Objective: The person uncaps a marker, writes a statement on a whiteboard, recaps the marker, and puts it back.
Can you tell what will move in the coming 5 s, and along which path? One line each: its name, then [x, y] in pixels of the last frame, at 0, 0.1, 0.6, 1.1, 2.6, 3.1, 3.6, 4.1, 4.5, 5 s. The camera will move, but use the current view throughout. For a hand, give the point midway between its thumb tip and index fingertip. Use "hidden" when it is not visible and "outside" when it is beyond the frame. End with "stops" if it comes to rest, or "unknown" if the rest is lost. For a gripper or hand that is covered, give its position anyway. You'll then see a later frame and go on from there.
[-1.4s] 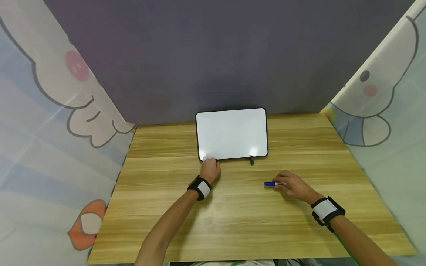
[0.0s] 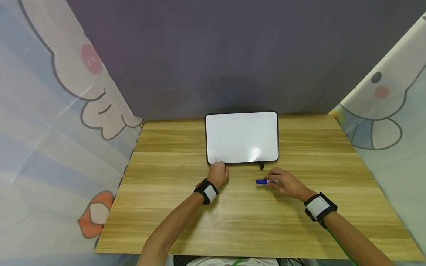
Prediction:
small black-framed whiteboard: [242, 138] [242, 139] [243, 142] [245, 144] stops
white marker with blue end: [272, 181] [271, 181] [269, 180] [262, 177] [239, 175] [230, 176] [228, 170] [225, 171] stops
blue marker cap: [262, 182] [260, 182] [258, 180] [250, 178] [228, 175] [219, 175] [213, 172] [210, 171] [207, 170] [196, 166]
left hand: [225, 172] [225, 172] [225, 176] [225, 180] [232, 181] [221, 182] [215, 177] [213, 178] [206, 175] [194, 170]
right hand: [269, 186] [268, 186] [265, 184] [257, 182] [234, 181] [224, 180] [216, 176] [215, 177] [220, 177] [221, 178]

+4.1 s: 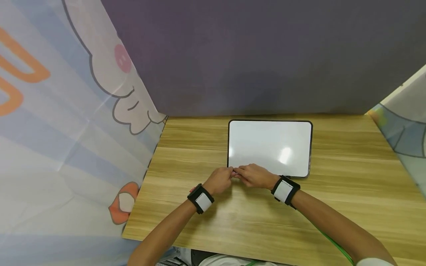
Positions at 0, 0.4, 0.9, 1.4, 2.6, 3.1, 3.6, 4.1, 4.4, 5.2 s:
white marker with blue end: [246, 173] [244, 174] [244, 174] [245, 174] [248, 175] [249, 175] [252, 172] [255, 164] [259, 164] [262, 157]
blue marker cap: [231, 172] [228, 170] [217, 165] [217, 166] [215, 170] [215, 170] [215, 170] [215, 170] [215, 170] hidden
left hand: [233, 178] [226, 176] [215, 169] [216, 168] [242, 176] [244, 178] [243, 176] [244, 170] [248, 170] [233, 153]
right hand: [235, 178] [241, 178] [242, 179] [243, 178] [246, 179] [245, 180] [248, 171] [250, 165] [244, 170] [246, 157]

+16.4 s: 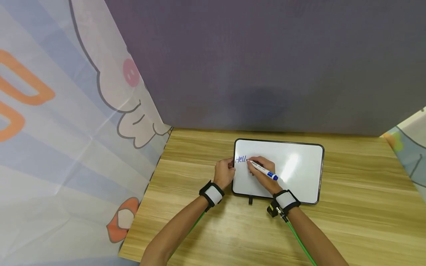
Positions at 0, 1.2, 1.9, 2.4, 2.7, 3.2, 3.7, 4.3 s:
right hand: [249, 164] [252, 161] [256, 164] stops

